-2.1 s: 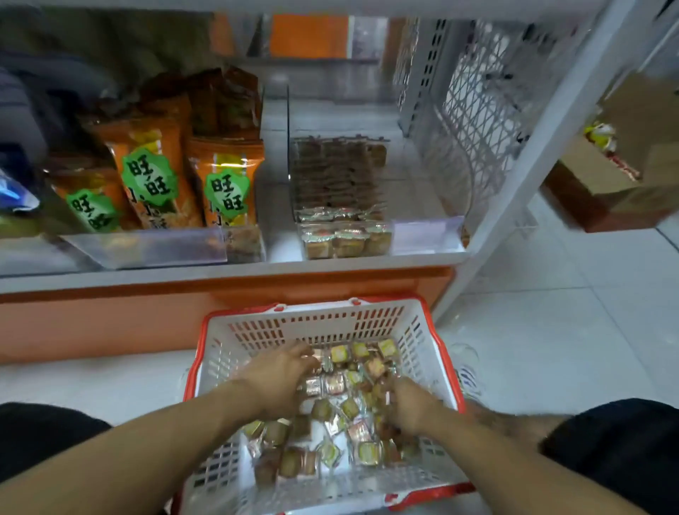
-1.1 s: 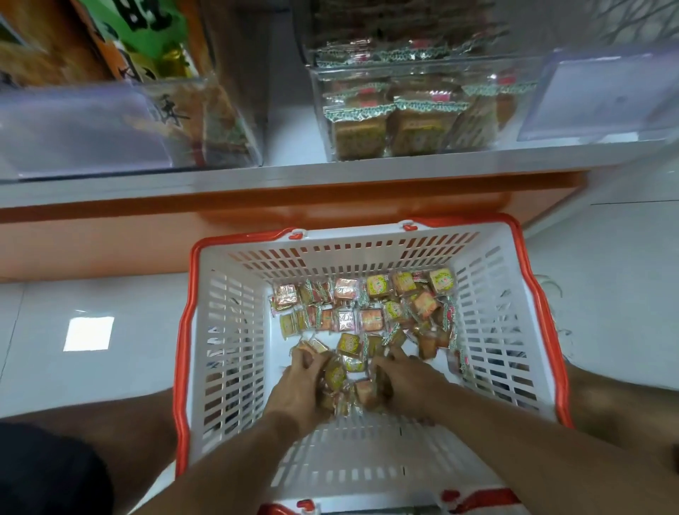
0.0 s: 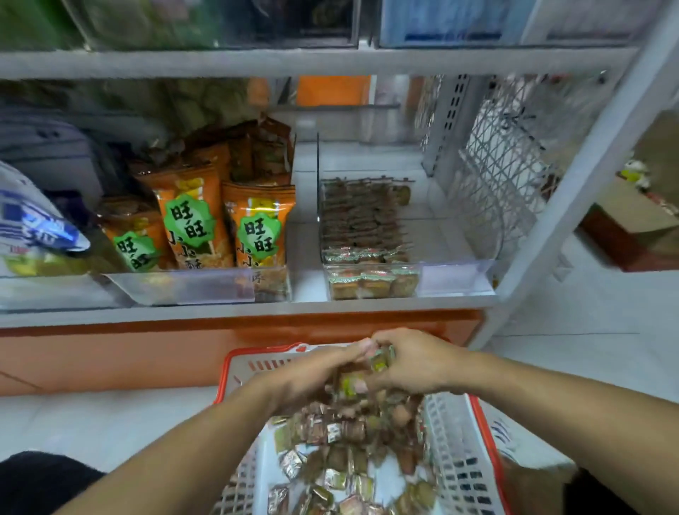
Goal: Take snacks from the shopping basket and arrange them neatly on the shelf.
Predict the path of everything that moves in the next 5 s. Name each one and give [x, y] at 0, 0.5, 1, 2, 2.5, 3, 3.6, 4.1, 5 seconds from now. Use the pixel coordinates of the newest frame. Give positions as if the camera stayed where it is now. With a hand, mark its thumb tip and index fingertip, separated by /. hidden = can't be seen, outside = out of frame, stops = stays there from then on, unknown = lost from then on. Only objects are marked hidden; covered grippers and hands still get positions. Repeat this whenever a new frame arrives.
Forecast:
bunch of small wrapped snack cakes: [363, 374] [396, 279] [398, 253] [382, 245] [389, 270] [406, 249] [418, 198] [411, 200] [394, 175]
small stack of wrapped snack cakes: hidden [362, 316] [353, 298] [352, 297] [358, 328] [375, 300] [386, 266] [387, 268] [368, 231]
left hand: [375, 343]/[386, 367] [391, 278]/[399, 280] [373, 263]/[391, 264] [372, 262]/[387, 266] [390, 300]/[398, 282] [401, 276]/[404, 245] [404, 234]/[391, 225] [400, 235]/[391, 229] [328, 217]/[338, 191]
right hand: [354, 389]/[362, 362] [384, 314]/[381, 237] [408, 257]/[397, 253] [394, 254]/[390, 250] [402, 271]/[377, 235] [414, 267]/[390, 229] [416, 214]/[417, 199] [405, 200]/[415, 192] [386, 232]/[383, 210]

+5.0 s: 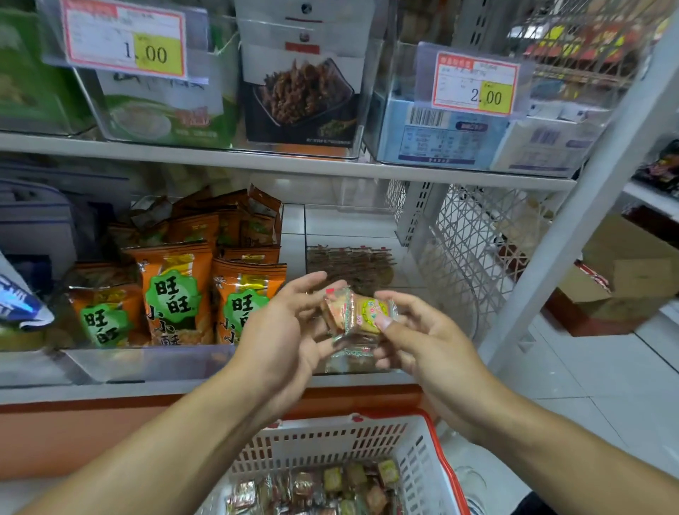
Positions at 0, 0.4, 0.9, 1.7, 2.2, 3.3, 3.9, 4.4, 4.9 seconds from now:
small stack of wrapped snack cakes: [359, 315] [359, 307] [372, 311] [365, 316] [386, 300] [395, 285] stops
left hand: [321, 301]/[331, 275] [344, 317]/[340, 272] [340, 312]/[354, 307] [384, 324]/[374, 326] [384, 336]/[362, 289] [394, 402]/[385, 314] [345, 482]/[347, 444] outside/[291, 510] [320, 503]/[293, 470]
right hand: [377, 319]/[374, 296] [378, 316]/[360, 302] [382, 321]/[378, 304] [381, 320]/[370, 296] [380, 308]/[382, 290] [393, 280]/[406, 267] [356, 387]/[348, 380] outside/[362, 479] [345, 512]/[351, 464]

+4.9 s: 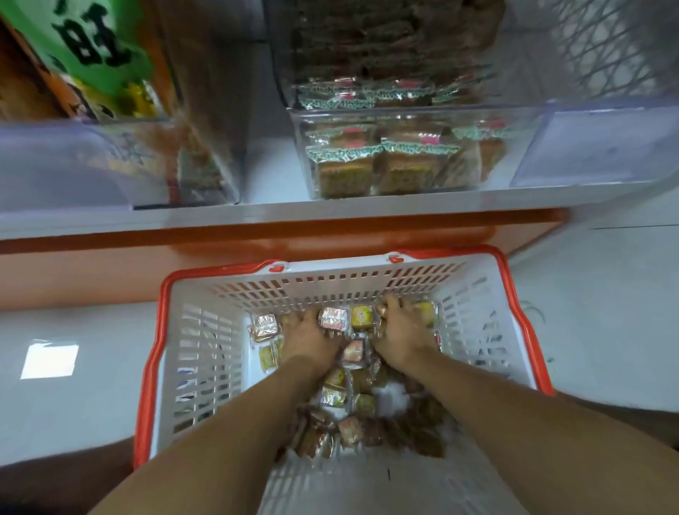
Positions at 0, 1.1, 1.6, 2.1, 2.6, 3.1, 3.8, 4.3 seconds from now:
bunch of small wrapped snack cakes: [355, 345] [347, 328] [493, 187] outside outside outside hidden hidden
small stack of wrapped snack cakes: hidden hidden hidden [409, 100] [338, 85] [366, 128] [449, 296] [471, 199]
left hand: [348, 337]/[317, 305] [340, 367]/[344, 354] [502, 318]/[490, 273] [514, 123]/[470, 149] [515, 71]/[475, 62] [467, 145]/[450, 131] unknown
right hand: [375, 343]/[383, 300] [348, 365]/[331, 330] unknown

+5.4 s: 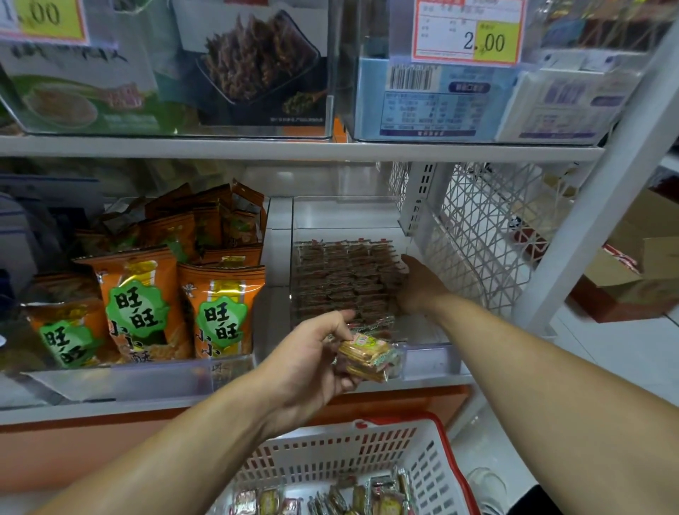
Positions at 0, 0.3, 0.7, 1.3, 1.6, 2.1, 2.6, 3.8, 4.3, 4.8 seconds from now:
small stack of wrapped snack cakes: [367, 357] [368, 355] [348, 327] [364, 306] [363, 338] [416, 298] [408, 309] hidden hidden hidden
left hand: [353, 342]/[366, 314] [350, 344]/[365, 315] [334, 331]/[338, 275] [323, 328]/[316, 299] [331, 341]/[348, 315] [363, 378]/[371, 316] [364, 400]/[376, 333] outside outside outside
right hand: [383, 292]/[390, 261] [384, 299]/[386, 261] [338, 339]/[332, 332] [396, 312]/[389, 298] [370, 356]/[358, 326] [426, 306]/[410, 290] [402, 317]/[414, 285] outside outside outside

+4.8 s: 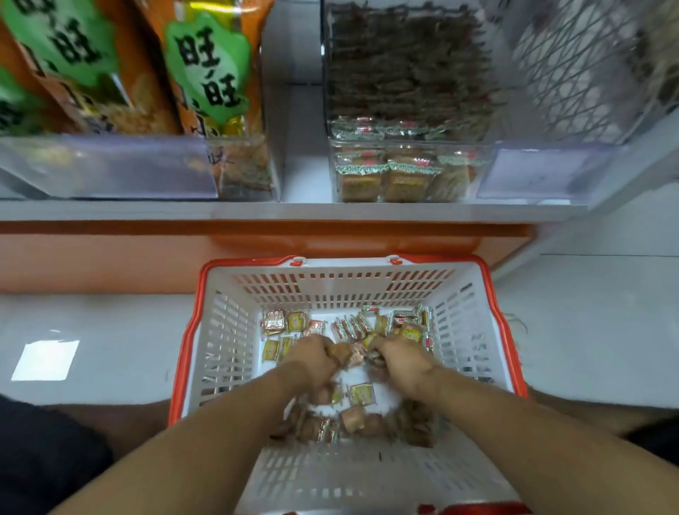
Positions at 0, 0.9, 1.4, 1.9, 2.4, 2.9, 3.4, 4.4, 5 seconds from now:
bunch of small wrapped snack cakes: [358, 354] [445, 83] [435, 129] [408, 135] [459, 88] [455, 87] [453, 98] [467, 141] [542, 89]
small stack of wrapped snack cakes: hidden [410, 225] [390, 252] [392, 230] [392, 222] [404, 218] [411, 207] [410, 40] outside
left hand: [338, 358]/[336, 366] [447, 146]/[466, 145] [392, 123]/[444, 158] [460, 84]/[454, 129] [416, 117]/[439, 148] [412, 115]/[445, 150] [459, 110]/[444, 113] [441, 81]/[515, 66] [445, 37]/outside
right hand: [375, 370]/[368, 354] [470, 56]/[429, 62] [428, 163]/[470, 75] [489, 131]/[417, 80] [475, 109]/outside [487, 102]/outside [493, 114]/[455, 33] [494, 189]/[459, 100] [524, 107]/[528, 77]

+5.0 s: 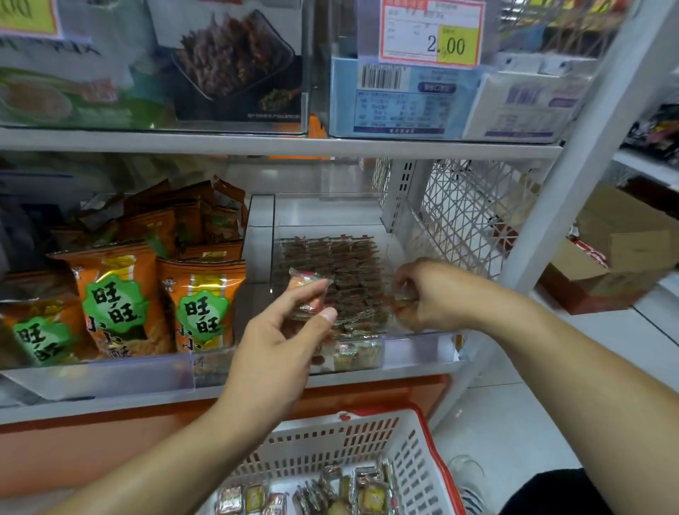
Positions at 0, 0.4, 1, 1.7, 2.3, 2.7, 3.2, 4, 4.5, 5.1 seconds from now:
bunch of small wrapped snack cakes: [403, 303] [397, 310] [378, 310] hidden hidden hidden hidden hidden hidden hidden
small stack of wrapped snack cakes: [308, 294] [305, 295] [304, 309] [324, 292] [335, 304] [400, 282] [404, 319] [404, 321] [403, 323] hidden
left hand: [330, 309]/[330, 274] [327, 312]/[327, 275] [286, 298]/[315, 271] [289, 299]/[295, 256] [301, 289]/[333, 296] [351, 350]/[352, 306] [335, 375]/[353, 315] [333, 389]/[354, 319] [339, 391]/[358, 322] [336, 440]/[346, 409]
right hand: [395, 314]/[395, 295] [396, 327]/[396, 296] [391, 300]/[377, 264] [354, 324]/[342, 301] [351, 323]/[343, 296] [404, 297]/[403, 270] [405, 316]/[402, 324] [412, 319]/[401, 322] [415, 320]/[406, 321] [350, 338]/[328, 334]

